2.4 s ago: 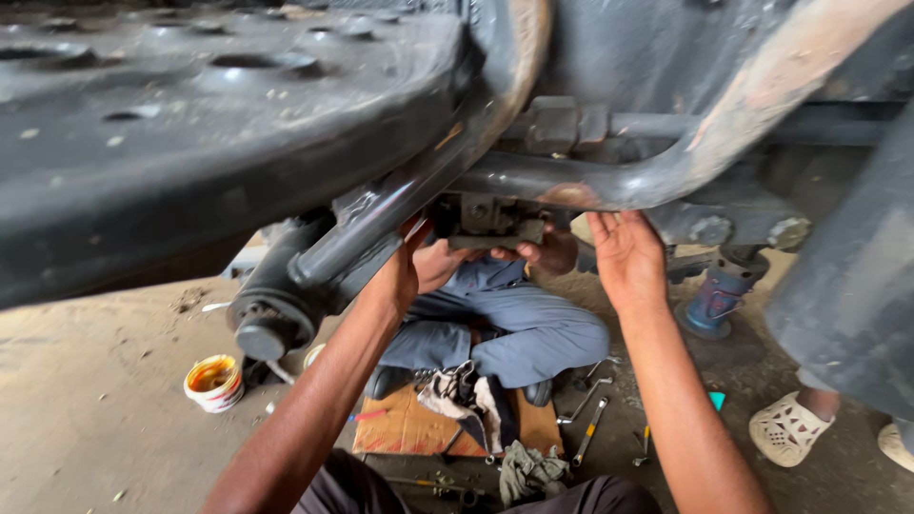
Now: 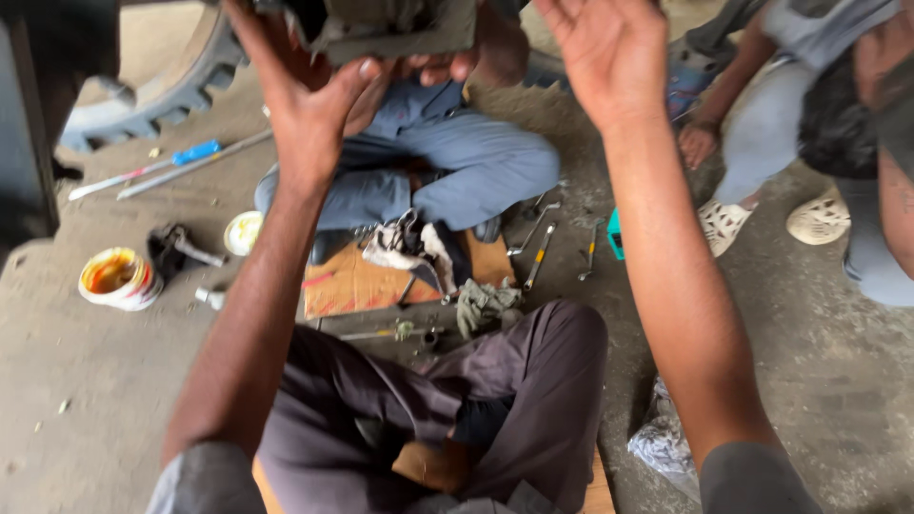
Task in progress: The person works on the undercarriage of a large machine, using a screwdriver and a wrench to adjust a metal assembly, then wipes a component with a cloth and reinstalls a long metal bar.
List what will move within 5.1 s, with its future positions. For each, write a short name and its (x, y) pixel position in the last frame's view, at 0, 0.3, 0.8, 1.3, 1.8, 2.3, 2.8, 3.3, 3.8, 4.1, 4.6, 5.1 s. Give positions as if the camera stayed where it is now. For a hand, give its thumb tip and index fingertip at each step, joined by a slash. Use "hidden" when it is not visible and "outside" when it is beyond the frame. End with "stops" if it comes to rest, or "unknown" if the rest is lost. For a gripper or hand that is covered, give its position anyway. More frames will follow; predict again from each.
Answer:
grey-green rag: (487, 306) (487, 306) (477, 273) (624, 274) (600, 310) stops
left hand: (374, 72)/(250, 5) (361, 75)/(222, 0) (359, 74)/(220, 3) (360, 81)/(234, 17) (378, 77)/(229, 4) (376, 75)/(227, 3) (390, 71)/outside (389, 72)/outside (391, 78)/outside (388, 75)/outside (376, 68)/outside (365, 75)/(310, 11)
right hand: outside (536, 128)/(542, 114) (488, 264)/(485, 264) (639, 252)/(646, 251) (519, 240)/(515, 237) (502, 258)/(497, 253) (503, 263)/(498, 259) (489, 229)/(483, 223) (410, 85)/outside (421, 74)/outside (412, 61)/outside (405, 75)/outside

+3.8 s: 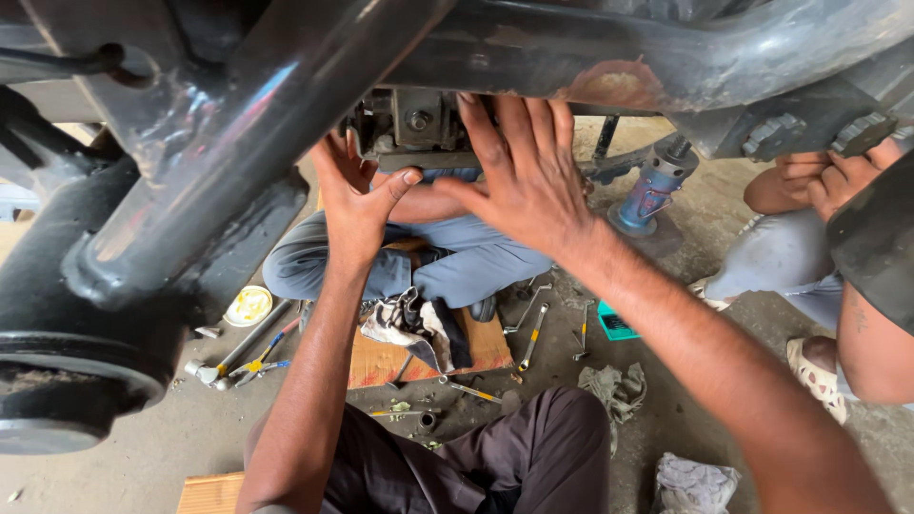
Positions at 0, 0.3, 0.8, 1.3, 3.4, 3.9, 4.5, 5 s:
left hand: (419, 180)/(321, 104) (417, 178)/(324, 107) (407, 171)/(295, 103) (397, 178)/(348, 120) unknown
right hand: (440, 188)/(477, 92) (447, 177)/(463, 105) (442, 168)/(449, 79) (435, 179)/(441, 93) (464, 169)/(470, 98) unknown

